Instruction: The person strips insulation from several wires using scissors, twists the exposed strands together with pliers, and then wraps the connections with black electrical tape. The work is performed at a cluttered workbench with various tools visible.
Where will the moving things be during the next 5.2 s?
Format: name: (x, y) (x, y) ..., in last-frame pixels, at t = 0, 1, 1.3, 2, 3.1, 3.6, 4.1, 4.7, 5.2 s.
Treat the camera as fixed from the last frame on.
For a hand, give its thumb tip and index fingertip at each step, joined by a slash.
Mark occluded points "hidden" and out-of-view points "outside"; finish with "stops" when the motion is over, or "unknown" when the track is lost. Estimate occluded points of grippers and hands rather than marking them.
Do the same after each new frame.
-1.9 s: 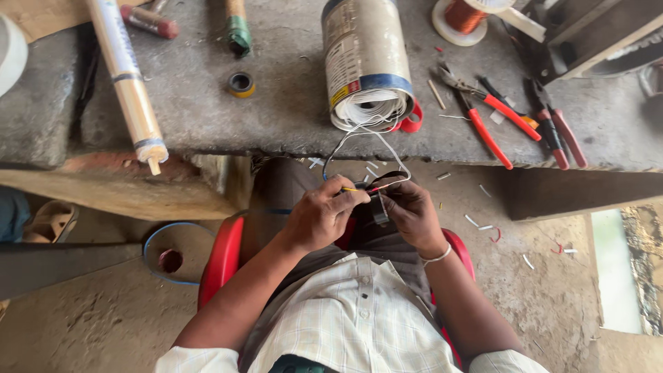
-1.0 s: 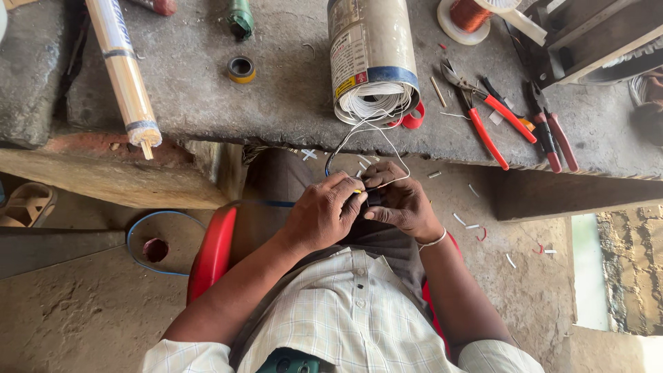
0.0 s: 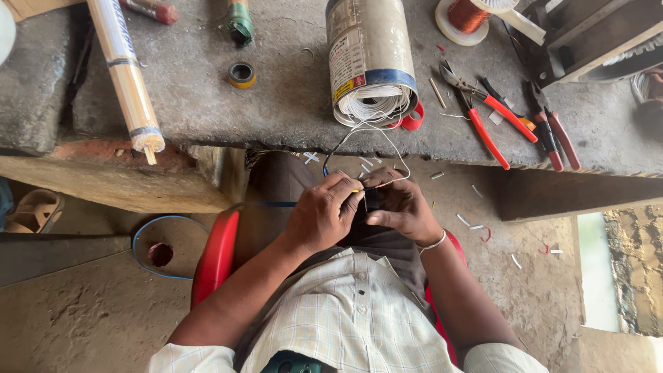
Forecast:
black electrical tape roll: (373, 201) (375, 203) (379, 204) (373, 196) (373, 181) (374, 184) (385, 194) (374, 197) (368, 189)
left hand: (361, 196)/(359, 189) (364, 200)/(363, 190) (365, 204)/(364, 197) (365, 202)/(363, 195) (366, 201)/(368, 200) (366, 197)/(366, 192) (366, 199)/(365, 194) (365, 198)/(363, 194) (371, 207)/(367, 200)
right hand: (370, 222)/(366, 183) (373, 219)/(368, 190) (378, 224)/(377, 189) (367, 214)/(367, 187) (377, 182)/(377, 168) (380, 205)/(374, 171) (369, 211)/(369, 184) (372, 210)/(371, 185) (379, 182)/(374, 165)

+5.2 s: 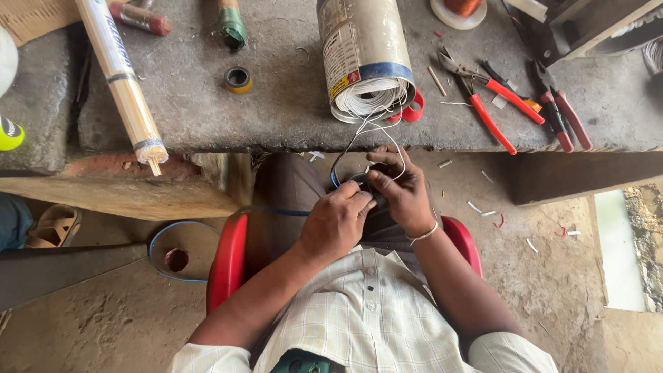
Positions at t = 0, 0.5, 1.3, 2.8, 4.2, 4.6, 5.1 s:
black electrical tape roll: (369, 186) (365, 174) (374, 192) (376, 194) (380, 199) (368, 192) (379, 198)
left hand: (373, 204)/(369, 198) (364, 191)/(358, 192) (362, 191)/(360, 187) (367, 192)/(362, 192) (369, 196)/(366, 193) (373, 201)/(370, 195) (370, 196)/(366, 193)
right hand: (380, 179)/(374, 162) (390, 176)/(383, 173) (372, 217)/(364, 180) (375, 210)/(371, 181) (377, 216)/(372, 184) (387, 206)/(370, 173) (378, 224)/(371, 186)

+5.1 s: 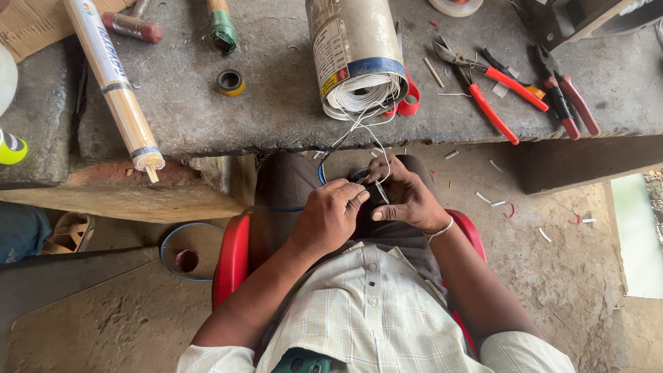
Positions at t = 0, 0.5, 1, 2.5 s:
black electrical tape roll: (377, 194) (365, 186) (379, 191) (383, 190)
left hand: (366, 192)/(363, 190) (369, 199)/(362, 197) (367, 196)/(365, 192) (373, 193)/(375, 168)
right hand: (376, 220)/(369, 182) (380, 194)/(366, 165) (371, 213)/(373, 182) (398, 193)/(381, 162)

